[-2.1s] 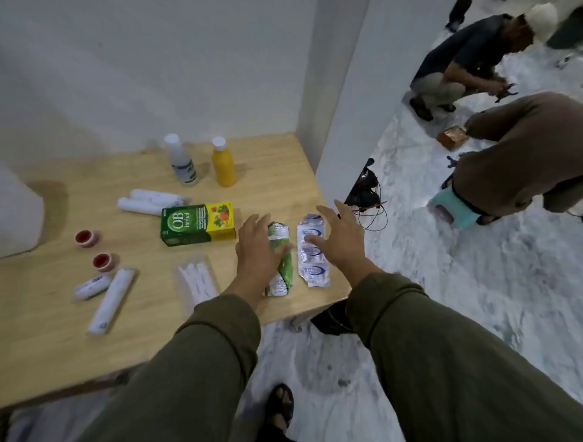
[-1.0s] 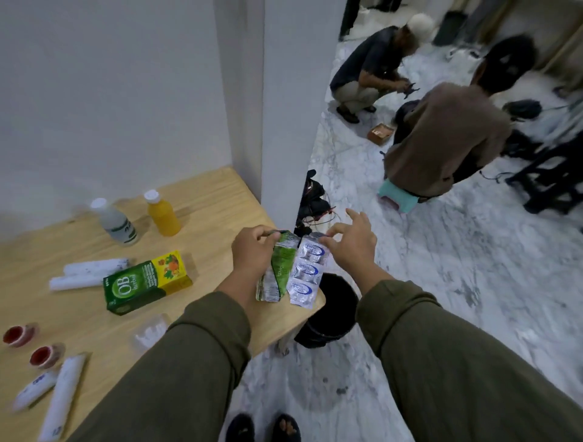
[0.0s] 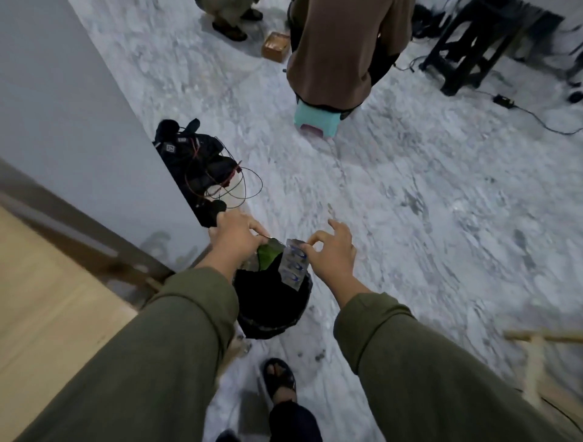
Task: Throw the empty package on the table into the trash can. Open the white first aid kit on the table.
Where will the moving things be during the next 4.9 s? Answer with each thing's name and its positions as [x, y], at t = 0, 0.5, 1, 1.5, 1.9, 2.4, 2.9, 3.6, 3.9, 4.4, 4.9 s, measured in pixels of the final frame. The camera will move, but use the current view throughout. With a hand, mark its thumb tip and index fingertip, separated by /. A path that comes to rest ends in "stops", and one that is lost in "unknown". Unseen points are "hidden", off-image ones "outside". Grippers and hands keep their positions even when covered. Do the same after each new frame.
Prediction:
green and white foil medicine package: [265, 255] [263, 293] [263, 293] [263, 293] hidden hidden hidden hidden hidden hidden hidden
silver and blue blister package: [293, 264] [276, 304] [276, 304] [276, 304] hidden hidden hidden hidden hidden hidden hidden
left hand: [268, 236]/[267, 237] [267, 269]/[256, 231] [241, 246]/[218, 177] unknown
right hand: [303, 242]/[307, 246] [283, 255]/[297, 234] [271, 220]/[279, 174] outside unknown

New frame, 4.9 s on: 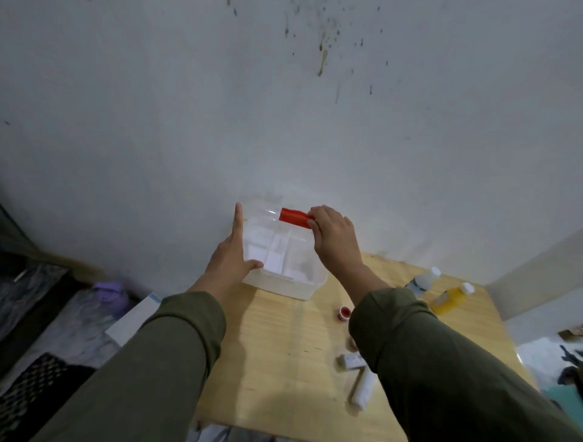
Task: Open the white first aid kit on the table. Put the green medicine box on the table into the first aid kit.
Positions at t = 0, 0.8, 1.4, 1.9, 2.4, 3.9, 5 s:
green and yellow medicine box: [423, 340] [423, 340] [423, 340] [423, 340] [423, 340] [420, 338] [314, 236]
left hand: [261, 265]/[237, 203] [263, 265]/[226, 213] [266, 265]/[230, 214] [282, 267]/[255, 214] [339, 304]/[325, 237] [415, 352]/[403, 310] [301, 244]/[288, 201]
right hand: [310, 220]/[308, 219] [317, 167]/[322, 158] [313, 178]/[322, 156] [332, 199]/[349, 171] [395, 275]/[416, 244] [452, 365]/[456, 319] [334, 254]/[349, 206]

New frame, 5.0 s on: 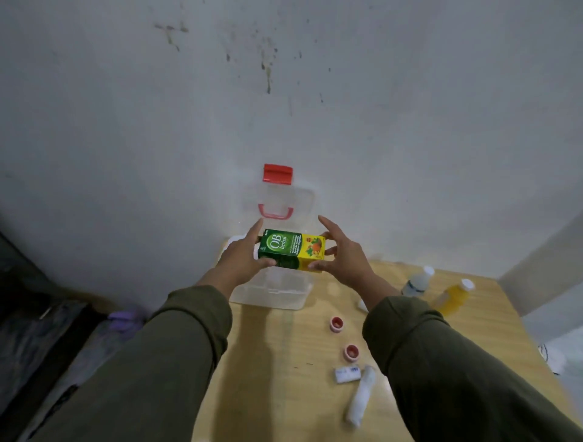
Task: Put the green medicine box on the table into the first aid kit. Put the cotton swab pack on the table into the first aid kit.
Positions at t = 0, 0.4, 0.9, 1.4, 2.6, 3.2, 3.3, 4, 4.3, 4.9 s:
green and yellow medicine box: [291, 249] [301, 258] [295, 255] [294, 256] [276, 272] stops
left hand: [275, 260]/[260, 217] [272, 277]/[250, 232] [268, 282]/[238, 234] [269, 283]/[238, 234] [269, 283]/[237, 233] [268, 282]/[238, 234] [268, 282]/[238, 234] [269, 276]/[241, 232] [299, 288]/[277, 236] [352, 399]/[341, 328]
right hand: [308, 266]/[319, 216] [316, 273]/[322, 223] [309, 264]/[311, 216] [305, 264]/[301, 213] [273, 242]/[285, 222] [284, 234]/[289, 235] [283, 234]/[287, 235] [281, 240]/[290, 226] [319, 260]/[334, 232] [385, 386]/[402, 349]

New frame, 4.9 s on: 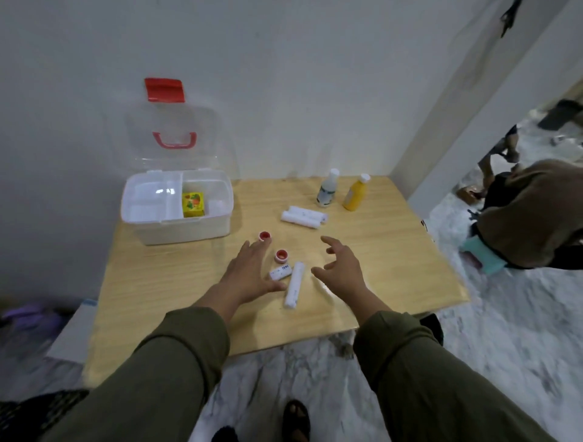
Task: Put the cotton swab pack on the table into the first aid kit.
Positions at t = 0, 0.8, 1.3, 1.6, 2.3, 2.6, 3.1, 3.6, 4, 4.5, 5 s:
clear cotton swab pack: [325, 285] [325, 285] [347, 273] [344, 262] [264, 189] [220, 186] [208, 197] [201, 203] [200, 206] [200, 210] [201, 212]
left hand: [288, 286]/[269, 235] [332, 282]/[326, 238] [344, 283]/[343, 252] [339, 271]/[336, 242] [255, 201]/[246, 168] [187, 208]/[153, 162] [179, 222]/[143, 168] [181, 226]/[142, 173] stops
right hand: [312, 268]/[321, 236] [336, 286]/[348, 243] [354, 286]/[358, 254] [351, 275]/[353, 250] [276, 205]/[279, 164] [224, 201]/[228, 159] [208, 207]/[208, 165] [198, 219]/[187, 177] [186, 210]/[180, 185] [194, 162]/[186, 185] [195, 161]/[190, 183]

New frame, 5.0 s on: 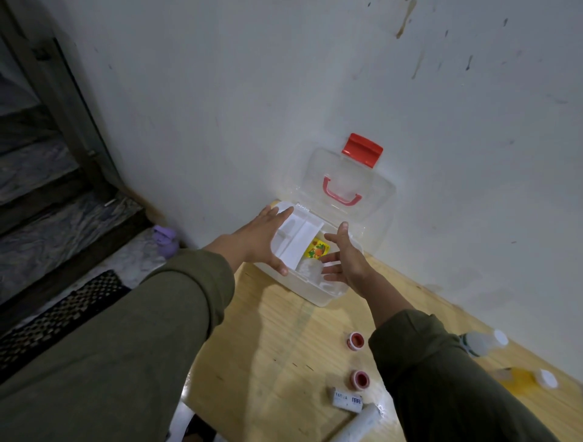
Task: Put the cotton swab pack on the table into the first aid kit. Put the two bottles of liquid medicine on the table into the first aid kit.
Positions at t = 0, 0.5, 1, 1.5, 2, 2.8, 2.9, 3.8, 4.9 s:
clear medicine bottle with white cap: [482, 344] [482, 344] [482, 344] [482, 344] [482, 344] [477, 343] [476, 341] [379, 220] [342, 241]
yellow medicine bottle with white cap: [521, 380] [521, 380] [521, 380] [521, 380] [521, 380] [512, 376] [513, 374] [407, 254] [341, 262]
left hand: [287, 273]/[290, 205] [287, 272]/[291, 206] [288, 271]/[291, 208] [346, 253]/[355, 214] [477, 347]/[506, 317] [492, 340]/[510, 328] [493, 332]/[507, 325] [395, 208]/[404, 201] [349, 234]/[358, 227]
right hand: [341, 224]/[323, 236] [339, 225]/[318, 236] [343, 224]/[323, 233] [401, 267]/[417, 250] [541, 409]/[576, 391] [531, 367]/[543, 354] [533, 365]/[545, 352] [431, 240]/[444, 237] [348, 252]/[360, 245]

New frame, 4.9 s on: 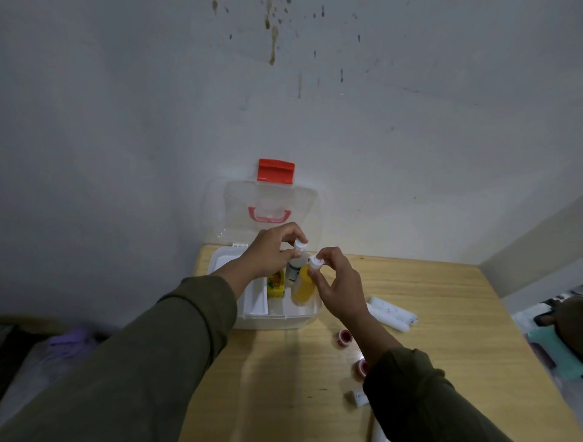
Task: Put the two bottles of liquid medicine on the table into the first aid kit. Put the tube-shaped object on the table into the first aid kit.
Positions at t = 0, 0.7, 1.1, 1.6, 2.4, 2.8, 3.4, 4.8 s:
white tube-shaped roll: [388, 319] [388, 319] [388, 319] [388, 319] [382, 318] [379, 318] [386, 313] [297, 292]
white tube-shaped roll: [394, 310] [394, 310] [394, 310] [394, 310] [394, 310] [390, 311] [396, 311] [322, 289]
left hand: [300, 252]/[305, 242] [297, 261]/[304, 252] [297, 263]/[305, 245] [357, 243]/[354, 226] [393, 312]/[358, 299] [387, 315]/[365, 306] [392, 310]/[380, 294] [304, 297]/[300, 276]
right hand: [308, 270]/[316, 259] [302, 281]/[312, 261] [304, 287]/[315, 255] [389, 286]/[389, 259] [396, 304]/[375, 281] [389, 309]/[368, 293] [395, 308]/[373, 288] [322, 292]/[332, 272]

